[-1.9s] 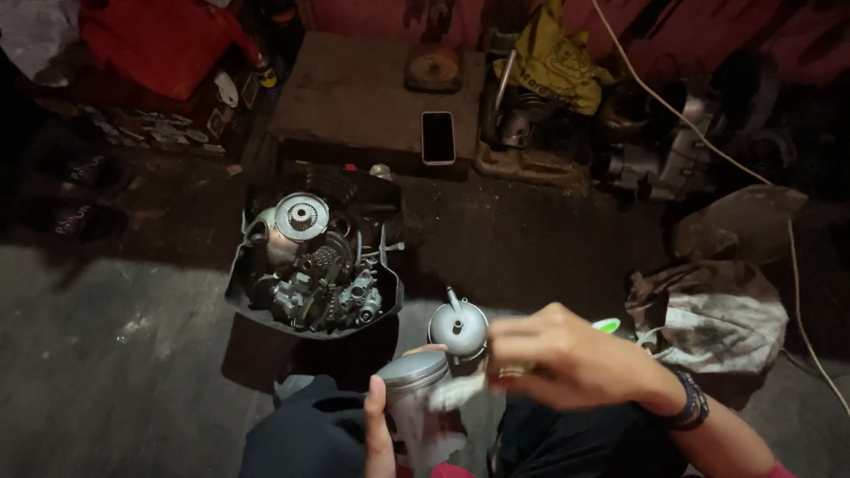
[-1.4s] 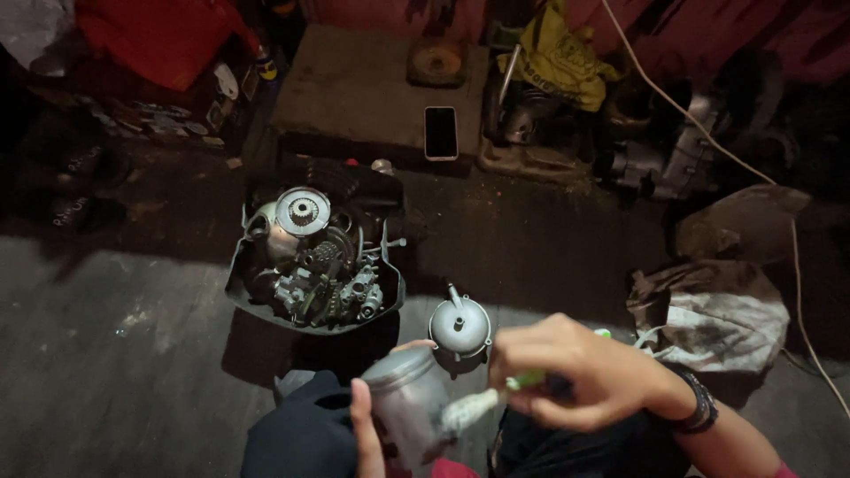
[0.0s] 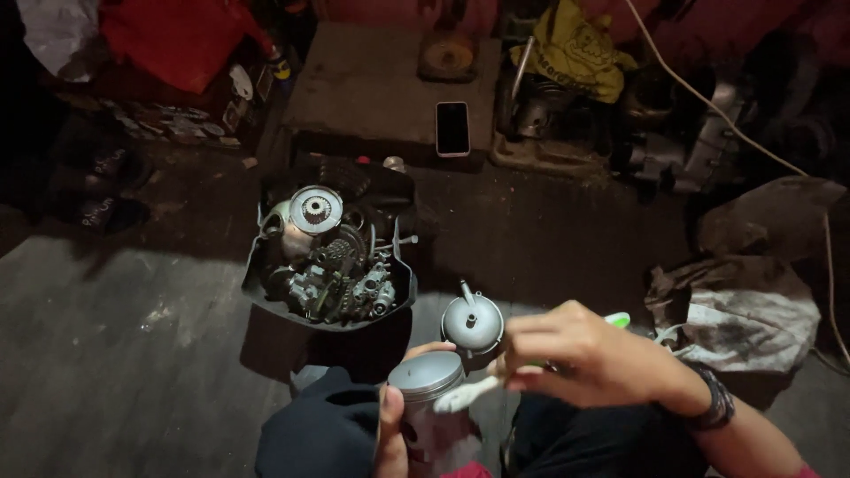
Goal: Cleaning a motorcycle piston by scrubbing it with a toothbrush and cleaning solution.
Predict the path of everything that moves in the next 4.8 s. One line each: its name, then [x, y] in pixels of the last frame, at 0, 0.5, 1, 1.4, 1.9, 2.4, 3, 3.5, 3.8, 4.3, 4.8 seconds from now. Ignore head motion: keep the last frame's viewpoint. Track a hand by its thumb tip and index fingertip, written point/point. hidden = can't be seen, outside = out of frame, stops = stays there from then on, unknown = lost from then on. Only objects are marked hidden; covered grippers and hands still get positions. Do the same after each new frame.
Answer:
silver metal piston: [434, 412] [434, 411] [435, 409] [430, 410] [419, 423] outside outside outside outside outside outside
green and white toothbrush: [529, 366] [520, 403] [523, 409] [525, 386] [500, 422] [442, 422] [458, 275] outside [403, 464] [425, 454] [436, 353]
left hand: [390, 388]/[452, 347] [394, 388]/[450, 345] [395, 394]/[446, 346] [385, 390]/[445, 348] [361, 402]/[433, 363] outside/[365, 415] outside/[301, 475] outside/[347, 476] outside/[331, 434] outside/[324, 467] outside/[318, 413]
right hand: [509, 389]/[512, 378] [516, 430]/[518, 422] [513, 443]/[507, 432] [511, 408]/[517, 404] [488, 449]/[494, 448] [437, 448]/[452, 437] [448, 273]/[442, 281] outside [424, 464]/[397, 469] [461, 466]/outside [438, 374]/[411, 368]

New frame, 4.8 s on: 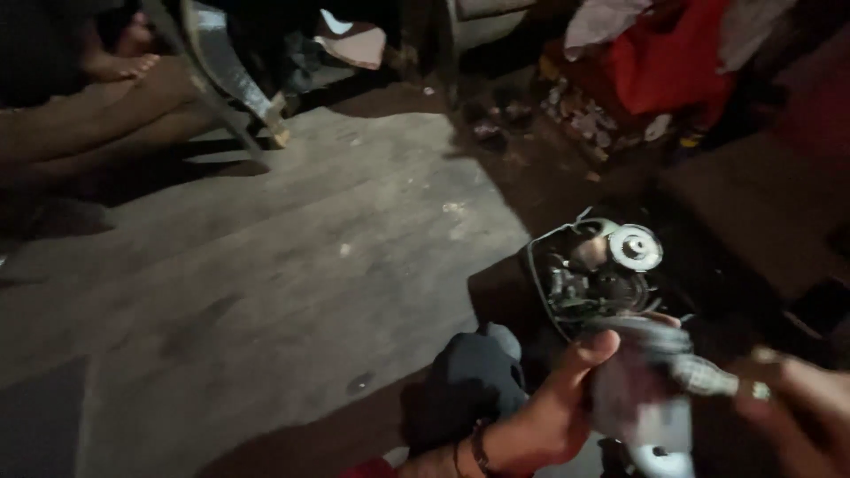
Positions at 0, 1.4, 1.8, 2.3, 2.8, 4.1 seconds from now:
silver metal piston: [641, 384] [671, 368] [690, 372] [712, 364] [703, 365] [678, 368]
green and white toothbrush: [764, 392] [789, 430] [792, 429] outside [823, 413] outside
left hand: [613, 343]/[669, 327] [649, 322]/[703, 318] [682, 348]/[711, 327] [723, 374]/[715, 336] [681, 335]/[694, 337] [659, 358]/[671, 335]
right hand: [743, 406]/[724, 380] [764, 447]/[782, 445] [759, 447]/[767, 437] [792, 441]/[833, 434] [832, 439]/[834, 393] outside/[815, 470]

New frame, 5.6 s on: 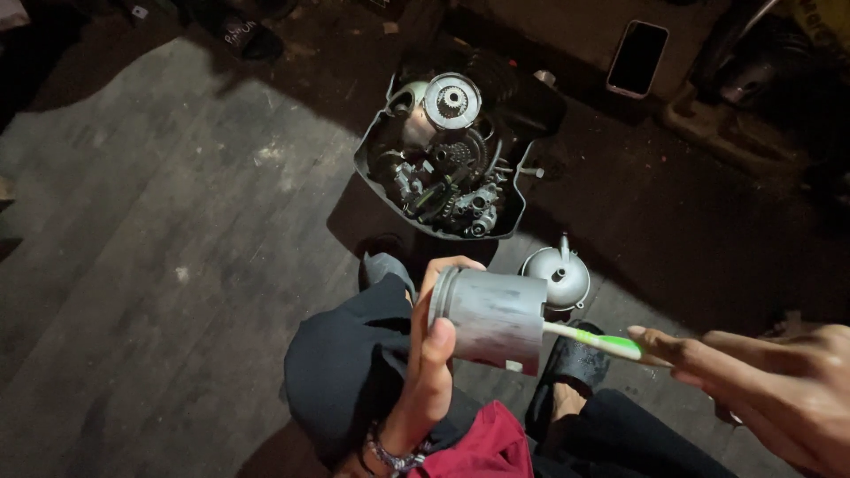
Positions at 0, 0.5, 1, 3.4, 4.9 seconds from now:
silver metal piston: [489, 320] [511, 321] [488, 302] [448, 297] [454, 332]
green and white toothbrush: [622, 348] [653, 357] [713, 380] [602, 274] [600, 324]
left hand: [449, 327]/[484, 273] [483, 347]/[493, 271] [515, 378]/[470, 249] [398, 337]/[462, 275] [389, 366]/[485, 270]
right hand: [697, 389]/[644, 336] [718, 392]/[679, 357] [770, 377]/[756, 357] [632, 270]/[622, 270] [640, 347]/[635, 336]

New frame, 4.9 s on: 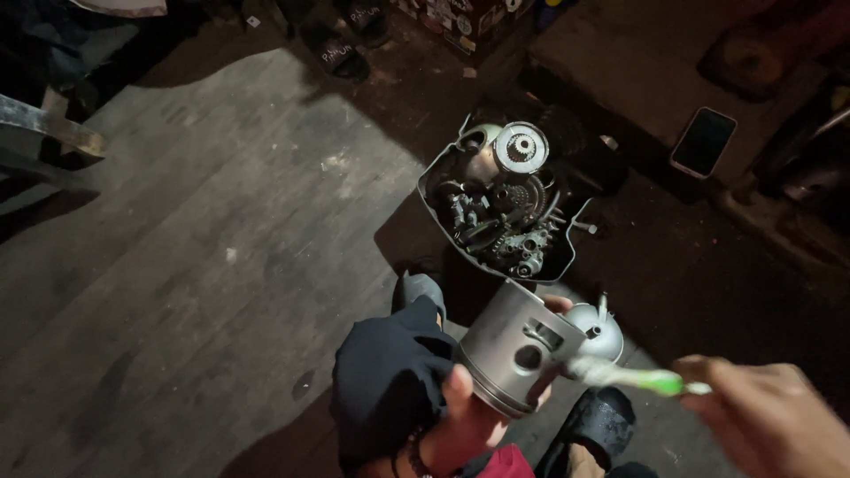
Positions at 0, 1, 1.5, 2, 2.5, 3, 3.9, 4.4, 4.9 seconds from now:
silver metal piston: [518, 349] [535, 349] [550, 352] [561, 366] [566, 369] [565, 366] [571, 372] [570, 373] [556, 367]
green and white toothbrush: [647, 380] [649, 381] [654, 397] [649, 436] [656, 432] [662, 432] [654, 466] [675, 458] [694, 416]
left hand: [458, 366]/[552, 298] [508, 413]/[566, 298] [580, 437]/[559, 298] [606, 441]/[542, 292] [586, 379]/[548, 296] [533, 340]/[551, 296] [555, 347]/[556, 302] [576, 368]/[550, 300] [602, 437]/[547, 297]
right hand: [687, 411]/[684, 399] [676, 396]/[679, 392] [688, 394]/[697, 400] [689, 439]/[690, 428] [695, 445]/[706, 440] [715, 457]/[711, 444] outside/[721, 457] [761, 462]/[735, 438] [766, 446]/[738, 430]

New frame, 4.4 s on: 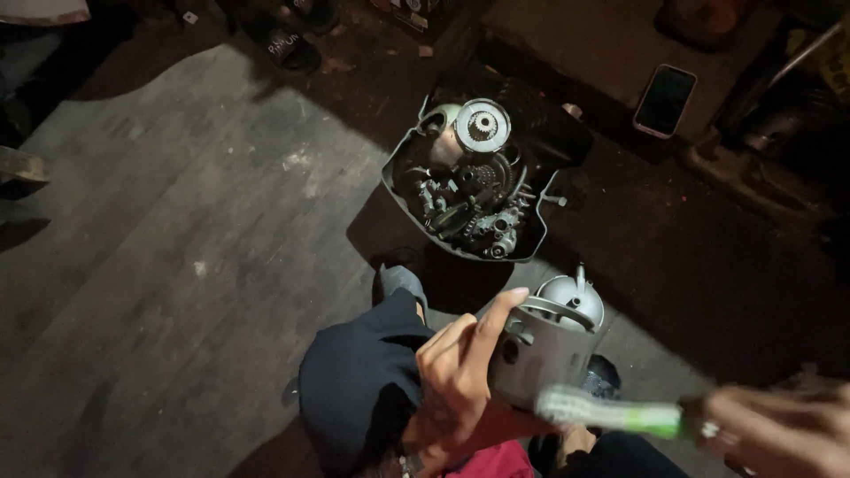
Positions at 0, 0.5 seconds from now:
green and white toothbrush: [657, 420] [673, 376]
left hand: [549, 351]/[516, 285] [575, 423]/[513, 282]
right hand: [738, 414]/[712, 394] [742, 397]/[715, 385]

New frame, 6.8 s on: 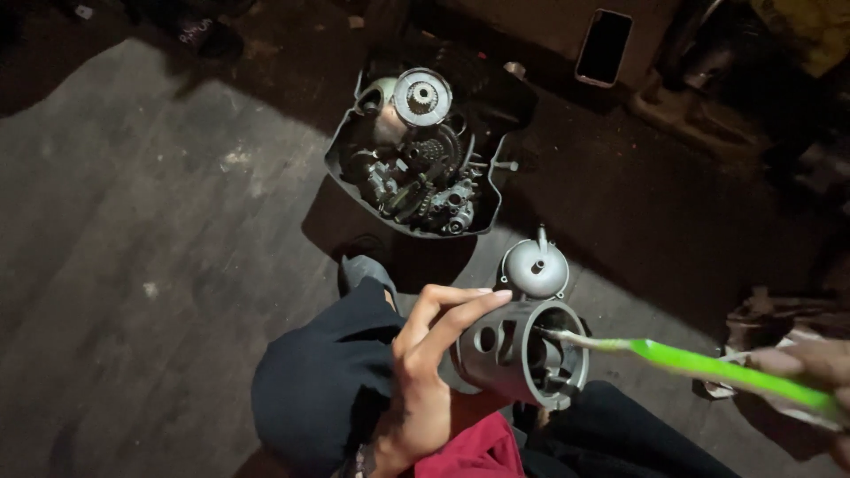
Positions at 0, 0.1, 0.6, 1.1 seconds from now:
green and white toothbrush: [677, 360] [652, 356] [652, 363] [687, 367]
right hand: [765, 366]/[741, 375] [771, 380]/[735, 364] [747, 413]/[753, 387] [764, 403]/[761, 374]

